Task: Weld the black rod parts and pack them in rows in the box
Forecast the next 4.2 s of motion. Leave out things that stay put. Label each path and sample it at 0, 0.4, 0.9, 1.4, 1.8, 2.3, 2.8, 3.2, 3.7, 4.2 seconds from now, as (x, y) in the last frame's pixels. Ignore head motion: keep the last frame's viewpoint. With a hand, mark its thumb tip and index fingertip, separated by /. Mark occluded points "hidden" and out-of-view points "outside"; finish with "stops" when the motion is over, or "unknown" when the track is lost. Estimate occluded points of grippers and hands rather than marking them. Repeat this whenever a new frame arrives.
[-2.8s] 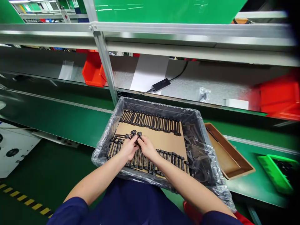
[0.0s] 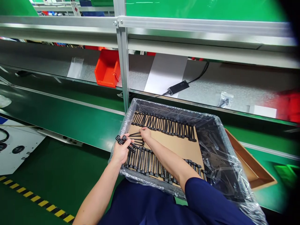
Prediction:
bunch of black rods: (125, 142) (125, 142) (126, 140) (126, 145) (128, 143) (131, 144) (137, 136) stops
left hand: (131, 139)/(129, 135) (132, 139)/(130, 135) (135, 141)/(132, 136) (134, 141)/(131, 137) (137, 141)/(135, 139) (140, 143)/(138, 142) (131, 136)/(132, 137) (135, 138)/(133, 137) (133, 138)/(130, 134) (136, 141)/(134, 138)
right hand: (140, 130)/(140, 129) (139, 132)/(140, 133) (138, 135)/(138, 139) (140, 133)/(140, 135) (136, 132)/(136, 134) (140, 137)/(137, 135) (144, 129)/(145, 129) (146, 130)/(144, 131) (139, 131)/(138, 131) (137, 129)/(137, 130)

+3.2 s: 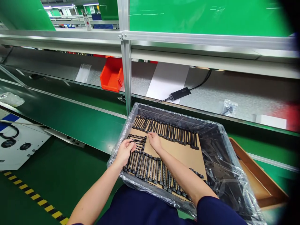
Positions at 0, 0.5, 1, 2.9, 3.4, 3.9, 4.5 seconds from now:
bunch of black rods: hidden hidden hidden (231, 173) (238, 180) (254, 171) (193, 161)
right hand: (147, 135)/(145, 135) (139, 134)/(138, 135) (138, 133)/(138, 134) (224, 161)/(222, 159) (244, 188)/(236, 179) (252, 176)/(253, 179) (197, 171)/(197, 173)

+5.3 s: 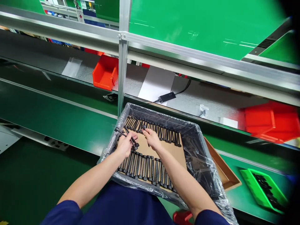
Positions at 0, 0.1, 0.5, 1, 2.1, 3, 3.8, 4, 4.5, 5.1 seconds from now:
bunch of black rods: (127, 137) (120, 136) (115, 137) (118, 136) (121, 138) (123, 137) (121, 138) (122, 137) (130, 142) (141, 149)
left hand: (132, 132)/(132, 134) (124, 131)/(124, 132) (118, 131)/(118, 132) (122, 132)/(121, 132) (127, 135)/(126, 134) (129, 135)/(130, 136) (122, 132)/(128, 135) (123, 133)/(127, 135) (132, 138)/(133, 140) (142, 143)/(142, 141)
right hand: (142, 132)/(142, 134) (141, 130)/(143, 132) (137, 128)/(141, 127) (137, 133)/(137, 130) (145, 151)/(146, 152) (148, 145)/(148, 146) (150, 148)/(144, 150) (147, 148)/(147, 150) (149, 141)/(145, 141) (153, 142)/(151, 142)

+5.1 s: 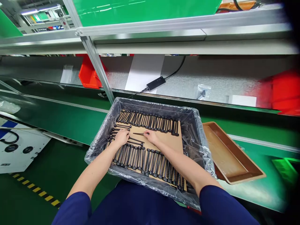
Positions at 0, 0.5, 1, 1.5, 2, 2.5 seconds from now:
brown plastic tray: (230, 153) (230, 153) (222, 145) (229, 150) (293, 189) (290, 177)
left hand: (131, 136)/(132, 134) (136, 139)/(136, 138) (134, 137)/(131, 135) (182, 175)/(173, 169) (188, 183)/(178, 178) (194, 184)/(186, 182)
right hand: (145, 134)/(143, 134) (146, 135)/(144, 135) (262, 161)/(264, 160) (243, 179)/(242, 177) (269, 207)/(269, 207) (268, 190)/(253, 188)

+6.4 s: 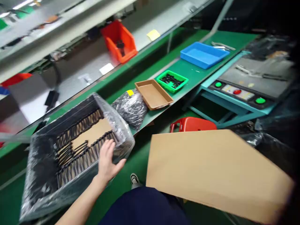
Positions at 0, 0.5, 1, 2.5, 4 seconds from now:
large cardboard sheet: hidden (182, 171) (103, 132) (104, 145) (92, 144)
left hand: (123, 159)/(116, 143) (99, 199)/(116, 170) (43, 161)/(42, 158) (65, 142)/(62, 145) (91, 136)/(90, 130)

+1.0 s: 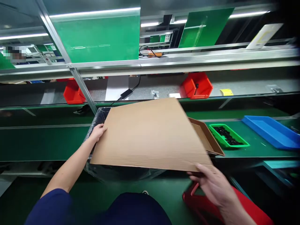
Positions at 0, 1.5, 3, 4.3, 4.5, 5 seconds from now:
brown plastic tray: (206, 137) (206, 137) (206, 137) (289, 130) (251, 124) (254, 118)
large cardboard sheet: (150, 136) (129, 146) (123, 138) (130, 123) stops
left hand: (107, 127)/(104, 125) (112, 123)/(108, 123) (135, 133)/(135, 127) (202, 137)/(197, 134) (199, 138)/(194, 136) (206, 134)/(208, 134)

